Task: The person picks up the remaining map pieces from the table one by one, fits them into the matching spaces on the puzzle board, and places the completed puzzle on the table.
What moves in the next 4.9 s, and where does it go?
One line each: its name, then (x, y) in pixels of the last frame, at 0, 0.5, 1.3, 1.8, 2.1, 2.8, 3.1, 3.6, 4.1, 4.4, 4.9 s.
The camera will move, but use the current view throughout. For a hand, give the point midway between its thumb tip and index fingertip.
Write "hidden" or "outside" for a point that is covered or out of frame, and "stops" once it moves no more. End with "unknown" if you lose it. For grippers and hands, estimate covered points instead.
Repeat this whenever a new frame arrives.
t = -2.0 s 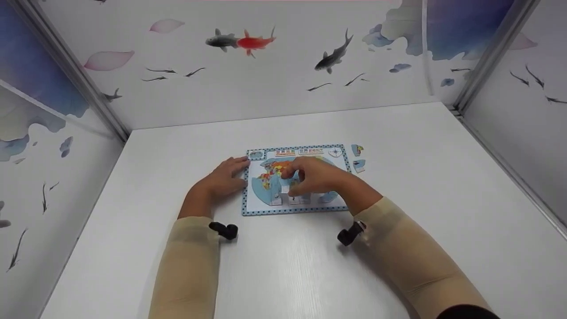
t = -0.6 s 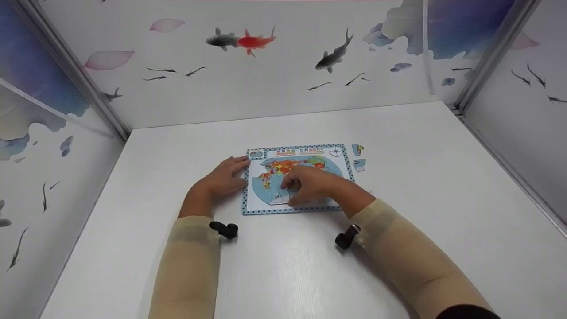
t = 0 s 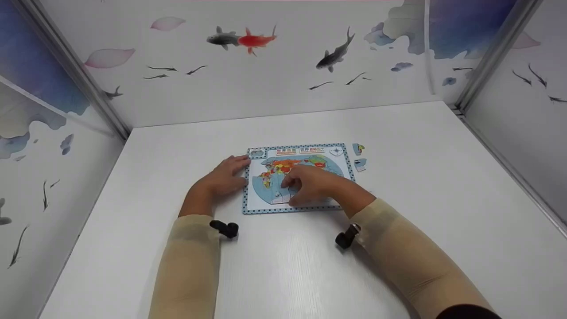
right hand: (289, 198) (290, 198) (289, 199) (291, 193) (296, 183) (323, 159) (340, 156) (361, 156) (365, 161) (364, 164) (364, 166)

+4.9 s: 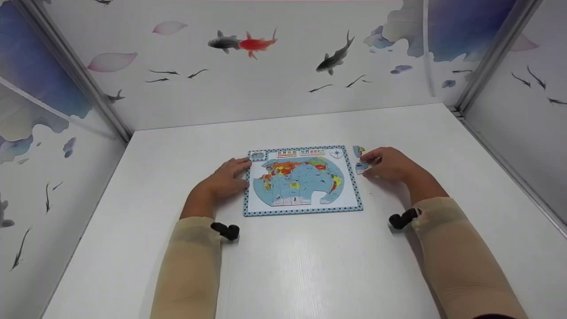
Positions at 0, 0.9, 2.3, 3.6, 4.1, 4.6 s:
blue puzzle piece with dark ship: (361, 167) (359, 165) (337, 168) (322, 183) (318, 189) (317, 194)
right hand: (365, 168) (361, 169) (340, 172) (324, 187) (321, 194) (320, 199)

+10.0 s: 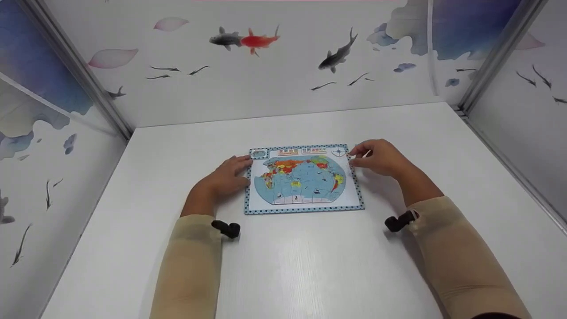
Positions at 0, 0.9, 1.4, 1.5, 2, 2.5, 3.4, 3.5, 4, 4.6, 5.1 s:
blue puzzle piece with yellow-green land: hidden (360, 150) (361, 150) (360, 150) (361, 149) (362, 151) (364, 147) (362, 145) (352, 146) (328, 145) (303, 147)
right hand: (353, 161) (368, 156) (367, 155) (366, 155) (364, 151) (365, 154) (365, 149) (364, 148) (354, 149) (330, 149) (304, 151)

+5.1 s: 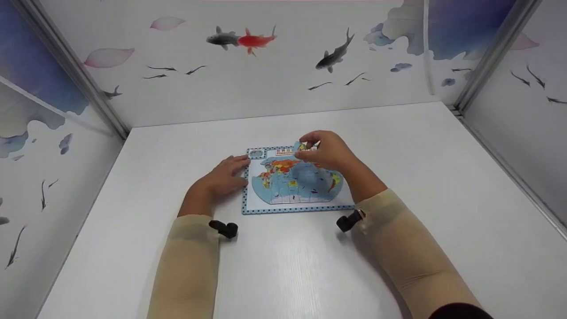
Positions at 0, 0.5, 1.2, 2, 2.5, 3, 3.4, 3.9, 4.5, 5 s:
blue puzzle piece with yellow-green land: (300, 146) (281, 149) (258, 157) (263, 168) stops
right hand: (302, 151) (282, 152) (261, 160) (264, 170) (265, 171) (264, 171) (264, 171) (265, 169) (262, 174) (261, 178)

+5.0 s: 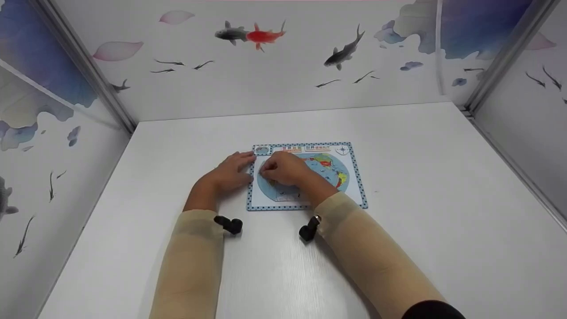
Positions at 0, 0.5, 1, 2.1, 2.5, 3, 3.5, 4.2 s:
right hand: (266, 175) (267, 175) (274, 162) (268, 170) (268, 171) (281, 152) (303, 144) (340, 138)

